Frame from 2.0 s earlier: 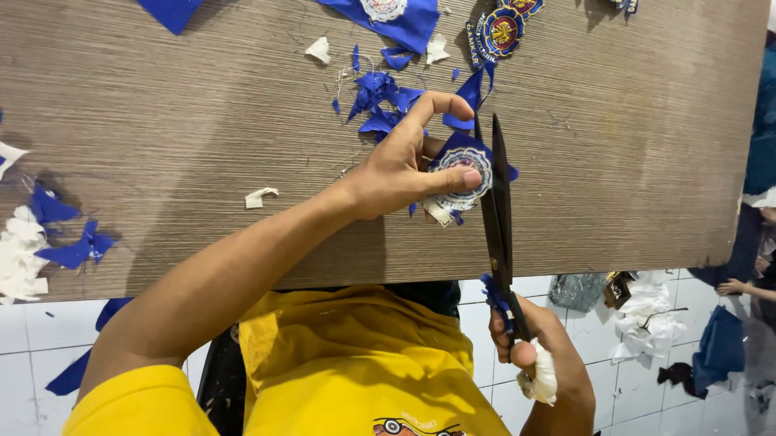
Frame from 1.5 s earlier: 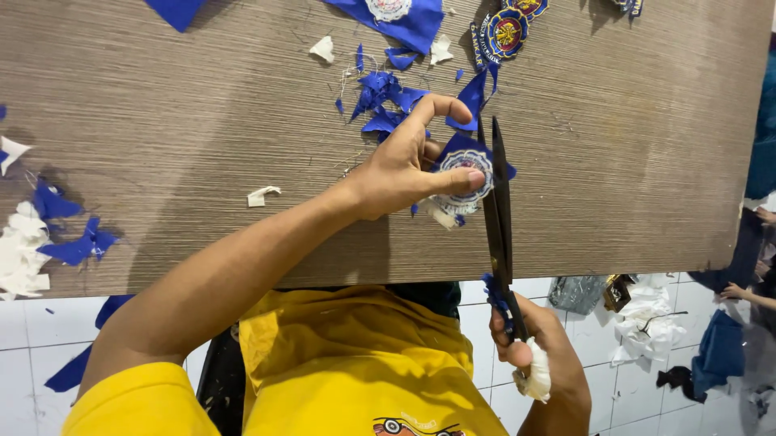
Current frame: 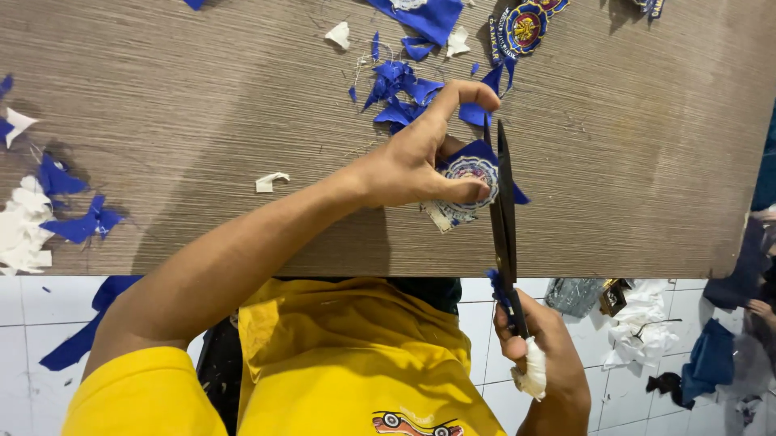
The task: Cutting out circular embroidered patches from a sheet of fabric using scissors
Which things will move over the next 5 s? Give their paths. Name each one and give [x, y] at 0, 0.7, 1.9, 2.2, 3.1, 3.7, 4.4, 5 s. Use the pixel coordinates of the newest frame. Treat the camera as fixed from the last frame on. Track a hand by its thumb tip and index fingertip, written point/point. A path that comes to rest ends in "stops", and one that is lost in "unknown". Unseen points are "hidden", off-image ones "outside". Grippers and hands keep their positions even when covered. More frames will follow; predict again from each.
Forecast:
large black tailor's scissors: [507, 254] [502, 252] [497, 242] [497, 243] [491, 237] [500, 228] [543, 211] [620, 145]
round embroidered patch with blue fabric edge: [469, 183] [470, 183] [474, 186] [467, 181] [468, 189] [467, 175] [479, 184] [475, 203]
left hand: [486, 192]/[494, 116] [485, 193]/[494, 113] [487, 189]/[492, 116] [480, 183]/[496, 108] [488, 184]/[483, 116] [487, 165]/[490, 144] [497, 175]/[503, 117] [503, 198]/[508, 184]
right hand: [512, 341]/[502, 327] [495, 302]/[493, 315] [512, 334]/[480, 310] [501, 321]/[488, 316] [509, 333]/[472, 301] [479, 294]/[480, 292] [514, 278]/[496, 268] [506, 203]/[527, 210]

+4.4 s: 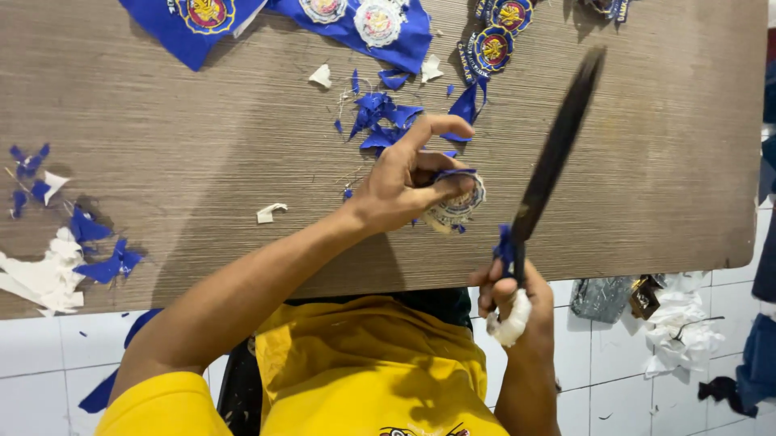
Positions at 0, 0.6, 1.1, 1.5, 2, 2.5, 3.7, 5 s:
large black tailor's scissors: [527, 216] [586, 147] [632, 158] [609, 150] [532, 217] [494, 254] [488, 242] [479, 231]
round embroidered patch with blue fabric edge: [456, 196] [458, 215] [495, 177] [462, 168] [440, 148] [439, 159] [437, 164] [436, 170]
left hand: [471, 186]/[469, 133] [482, 207]/[487, 194] [474, 192]/[469, 191] [481, 178]/[475, 181] [454, 152]/[467, 165] [462, 165]/[451, 183] [458, 176]/[450, 185] [458, 177]/[433, 198]
right hand: [506, 283]/[491, 276] [488, 211]/[509, 216] [517, 191]/[535, 198] [489, 204]/[507, 196] [553, 314]/[502, 292] [493, 318]/[491, 324] [505, 313]/[495, 308] [471, 304]/[474, 299]

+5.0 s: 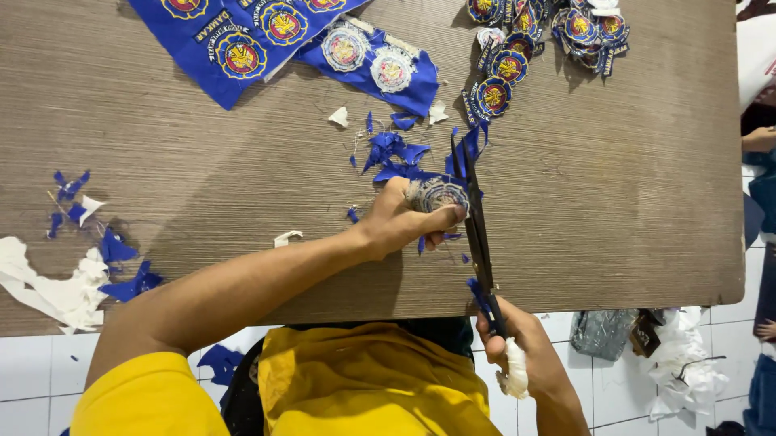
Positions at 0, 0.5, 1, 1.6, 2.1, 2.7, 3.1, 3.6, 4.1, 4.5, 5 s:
large black tailor's scissors: [481, 260] [486, 269] [481, 260] [485, 258] [486, 262] [487, 265] [485, 264] [485, 262] [485, 260] [485, 258] [503, 257]
round embroidered patch with blue fabric edge: [444, 202] [442, 204] [449, 207] [454, 210] [448, 211] [444, 211] [447, 216] [447, 224] [452, 223] [451, 224] [442, 196]
left hand: [465, 210]/[441, 228] [452, 222]/[449, 224] [460, 205]/[454, 213] [466, 212]/[455, 222] [464, 214]/[443, 221] [454, 217]/[440, 220] [464, 209]/[440, 220] [466, 216]/[426, 226] [463, 216]/[454, 227] [462, 216]/[449, 229] [453, 208]/[453, 203]
right hand: [474, 331]/[477, 326] [494, 346]/[495, 338] [494, 333]/[469, 312] [492, 331]/[476, 327] [503, 337]/[481, 322] [503, 342]/[491, 336] [513, 352]/[478, 325] [512, 354]/[487, 333] [498, 351]/[482, 329] [486, 337]/[481, 331] [488, 326]/[490, 323]

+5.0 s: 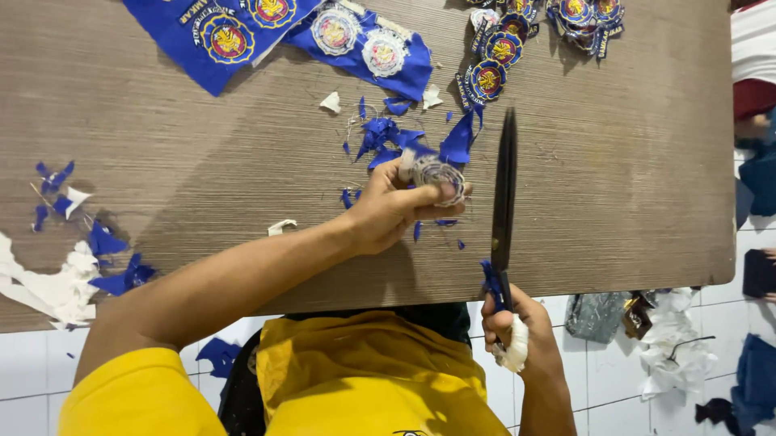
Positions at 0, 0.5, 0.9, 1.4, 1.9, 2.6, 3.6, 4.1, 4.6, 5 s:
large black tailor's scissors: [500, 242] [487, 246] [481, 267] [483, 267] [483, 268] [483, 264] [481, 256] [484, 260] [490, 271] [487, 268]
round embroidered patch with blue fabric edge: [438, 180] [439, 169] [442, 173] [452, 183] [452, 184] [451, 185] [453, 192] [449, 194] [443, 202] [446, 200]
left hand: [449, 192]/[449, 188] [450, 189]/[443, 171] [449, 180]/[453, 165] [459, 198]/[447, 185] [459, 200]/[457, 178] [459, 199]/[457, 176] [462, 206]/[452, 215] [460, 207]/[452, 210] [449, 217]/[433, 216] [457, 204]/[439, 213]
right hand: [485, 311]/[488, 308] [478, 313]/[480, 318] [516, 356]/[473, 333] [482, 333]/[479, 327] [479, 326]/[477, 325] [477, 329]/[469, 313] [478, 307]/[475, 322] [484, 331]/[488, 333] [492, 350]/[498, 343] [482, 346]/[484, 340]

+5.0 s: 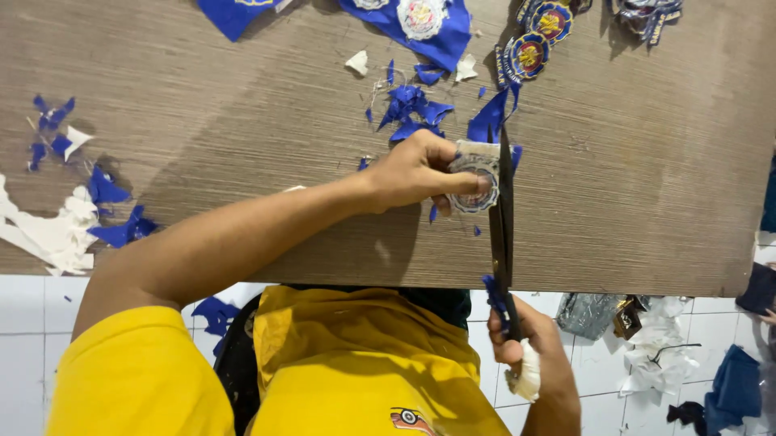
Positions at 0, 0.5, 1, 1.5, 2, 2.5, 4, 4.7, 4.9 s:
large black tailor's scissors: [502, 257] [502, 249] [505, 248] [492, 244] [492, 241] [483, 240] [604, 205] [629, 190] [581, 195]
round embroidered patch with blue fabric edge: [474, 182] [481, 181] [475, 180] [495, 191] [504, 198] [503, 192] [504, 221] [486, 192] [467, 180]
left hand: [485, 187]/[465, 195] [487, 190]/[487, 185] [486, 179]/[485, 176] [488, 180]/[459, 190] [489, 190]/[468, 196] [490, 196]/[458, 206] [483, 207]/[494, 185] [497, 209]/[500, 193] [473, 187]/[482, 148]
right hand: [488, 335]/[491, 329] [513, 340]/[487, 320] [482, 323]/[492, 324] [502, 334]/[478, 317] [495, 333]/[475, 313] [481, 336]/[459, 312] [504, 268]/[519, 265] [507, 214]/[520, 228] [510, 264]/[514, 257]

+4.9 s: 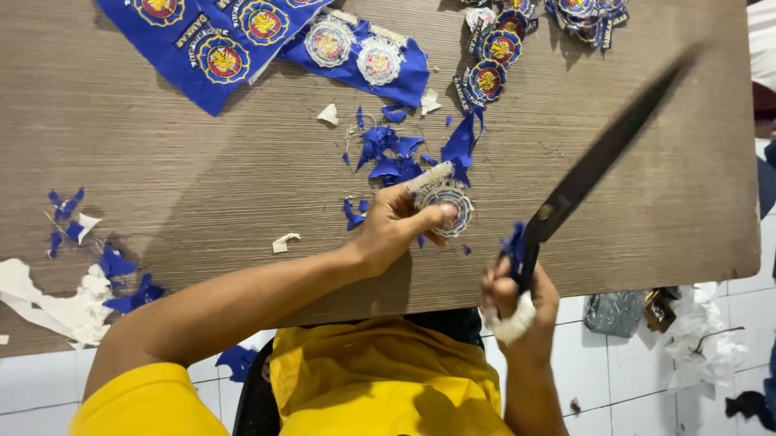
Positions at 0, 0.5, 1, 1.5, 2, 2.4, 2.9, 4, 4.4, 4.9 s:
large black tailor's scissors: [554, 206] [490, 280] [489, 273] [486, 272] [481, 267] [480, 263] [477, 258] [493, 265] [489, 277] [490, 273]
round embroidered patch with blue fabric edge: [444, 207] [440, 213] [438, 217] [438, 219] [444, 223] [453, 224] [457, 224] [445, 205] stops
left hand: [449, 213]/[453, 176] [456, 208]/[438, 221] [457, 211]/[431, 225] [459, 212]/[444, 223] [450, 200]/[426, 217] [454, 204]/[451, 206] [453, 205]/[453, 205] [448, 203]/[441, 166] [450, 199]/[441, 191] [452, 206]/[451, 185]
right hand: [499, 281]/[502, 274] [527, 377]/[494, 352] [485, 347]/[494, 346] [505, 364]/[492, 344] [494, 359]/[479, 335] [496, 348]/[474, 329] [491, 353]/[467, 328] [499, 308]/[486, 330] [513, 364]/[488, 345] [514, 359]/[484, 341]

